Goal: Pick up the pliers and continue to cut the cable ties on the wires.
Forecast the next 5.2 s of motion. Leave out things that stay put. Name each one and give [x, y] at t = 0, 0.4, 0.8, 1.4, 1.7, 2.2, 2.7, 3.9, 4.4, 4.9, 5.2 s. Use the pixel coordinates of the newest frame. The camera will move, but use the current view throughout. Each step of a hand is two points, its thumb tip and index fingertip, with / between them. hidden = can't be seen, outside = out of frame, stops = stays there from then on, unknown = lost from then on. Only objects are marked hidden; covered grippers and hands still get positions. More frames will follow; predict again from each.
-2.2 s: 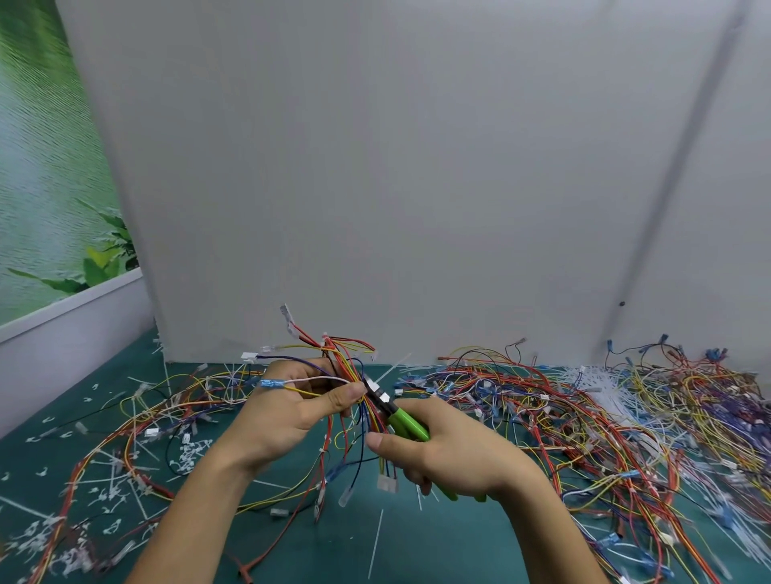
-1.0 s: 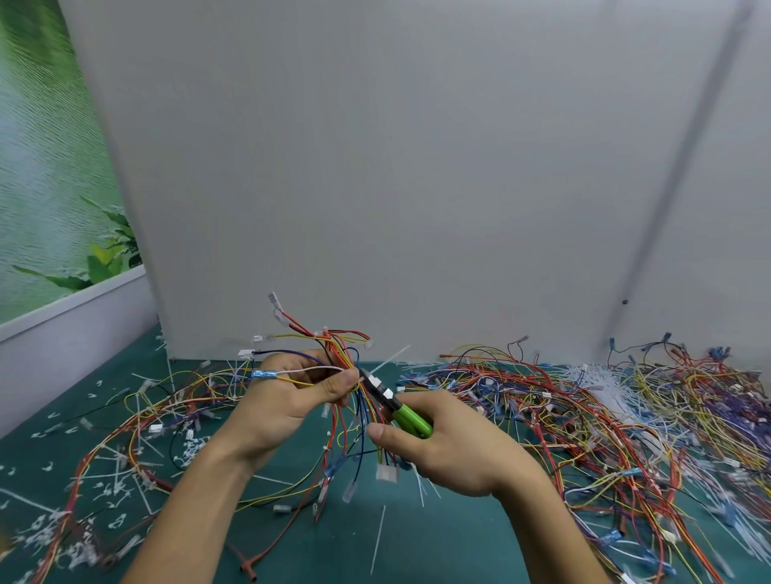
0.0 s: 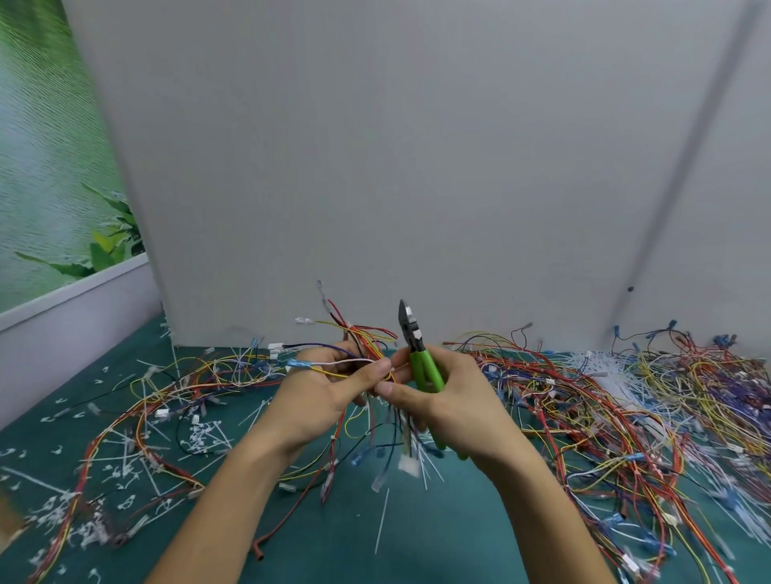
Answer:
green-handled cutting pliers: [423, 365] [481, 334] [485, 338] [482, 338] [483, 339] [490, 339] [503, 336] [463, 363] [466, 342] [451, 347] [447, 352]
multicolored wire harness: [371, 354] [426, 321] [424, 319] [415, 321] [424, 311] [436, 323] [429, 325] [382, 422] [391, 399] [398, 417] [402, 419]
white cable tie: hidden hidden hidden hidden hidden hidden hidden [430, 395] [421, 351] [423, 364] [425, 368]
left hand: [390, 362]/[387, 368] [378, 367]/[378, 359] [358, 351]/[361, 344] [346, 332]/[346, 328] [374, 353]/[371, 351] [399, 459]/[406, 445] [368, 385]/[367, 381] [398, 375]/[416, 385] [394, 363]/[403, 355] [404, 374]/[410, 377] [410, 375]/[413, 379]
right hand: [378, 383]/[386, 369] [446, 339]/[440, 333] [451, 338]/[440, 331] [448, 351]/[440, 324] [455, 354]/[444, 319] [466, 374]/[455, 339] [478, 373]/[471, 342] [443, 360]/[439, 369] [419, 354]/[426, 347] [408, 361]/[415, 350] [410, 366]/[414, 352]

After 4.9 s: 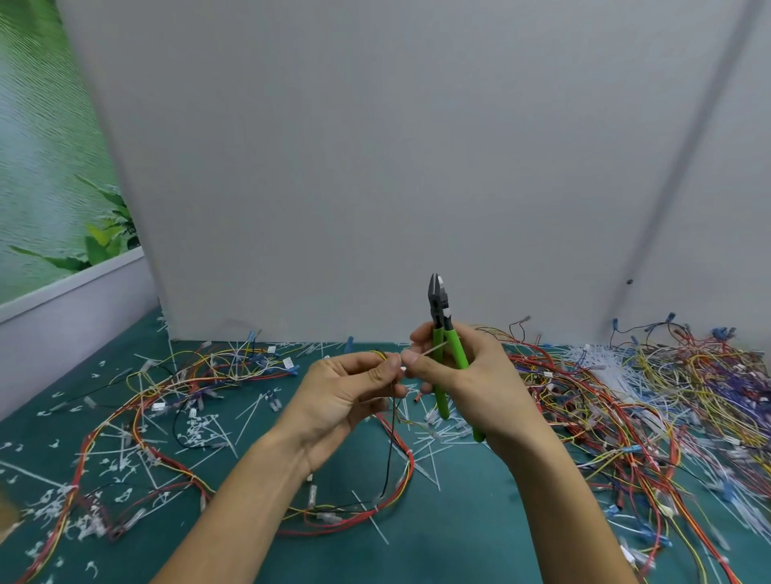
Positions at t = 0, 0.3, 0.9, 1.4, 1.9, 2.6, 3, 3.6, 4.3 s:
green-handled cutting pliers: [448, 340] [444, 345] [441, 342] [455, 337] [484, 332] [464, 367] [438, 379] stops
multicolored wire harness: [394, 409] [399, 411] [399, 408] [395, 405] [389, 398] [342, 401] stops
white cable tie: [419, 356] [421, 361] [422, 359] [429, 355] [420, 353] [385, 312] [388, 324] [392, 328] [390, 331]
left hand: [400, 367]/[406, 369] [406, 367]/[410, 372] [411, 358]/[425, 375] [404, 354]/[416, 373] [401, 354]/[396, 369] [355, 331]/[350, 343] [362, 334]/[365, 343] stops
right hand: [404, 354]/[412, 343] [407, 359]/[411, 344] [402, 360]/[408, 345] [409, 352]/[424, 338] [434, 343]/[452, 332] [438, 369]/[431, 373] [414, 378]/[395, 390] [413, 373]/[403, 391] [409, 374]/[404, 391]

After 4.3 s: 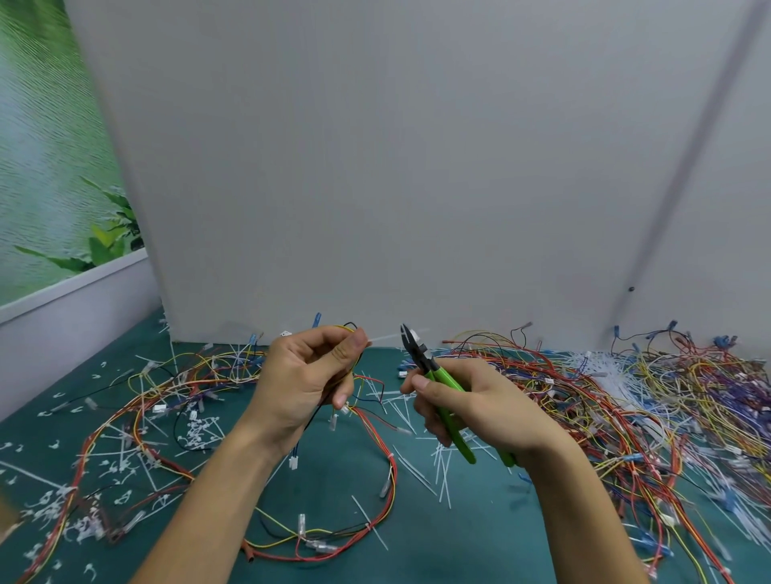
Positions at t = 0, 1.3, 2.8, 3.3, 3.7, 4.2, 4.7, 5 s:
green-handled cutting pliers: [442, 382] [414, 391] [403, 397] stops
left hand: [363, 339]/[368, 352] [372, 342]/[368, 355] [367, 352]/[362, 372] stops
right hand: [412, 379]/[406, 396] [387, 389]/[388, 411] [369, 399]/[385, 417] [367, 398]/[382, 420] [361, 397]/[376, 419] stops

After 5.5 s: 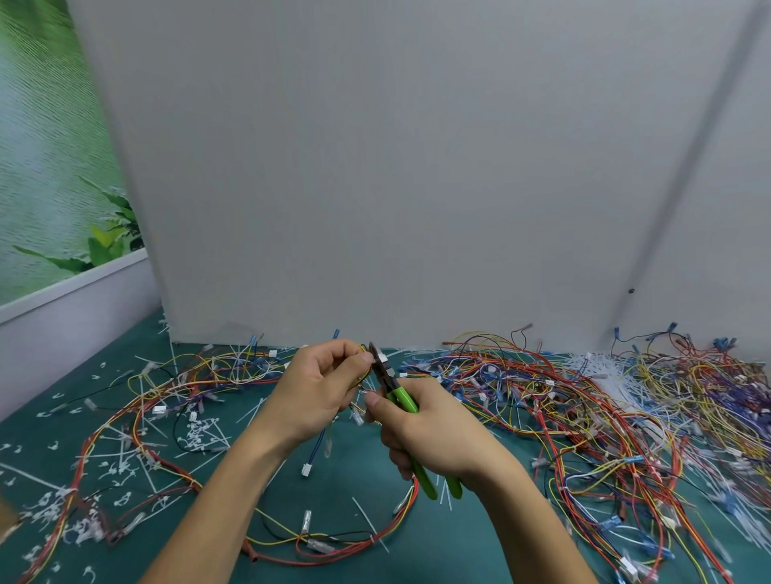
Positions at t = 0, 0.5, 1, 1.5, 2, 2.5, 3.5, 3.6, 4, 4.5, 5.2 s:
right hand: [367, 394]/[376, 421] [362, 398]/[385, 420] [360, 401]/[377, 418] [361, 399]/[374, 417] [361, 400]/[376, 417] [358, 400]/[371, 418] [357, 403]/[371, 418] [361, 402]/[376, 417] [354, 405]/[370, 415] stops

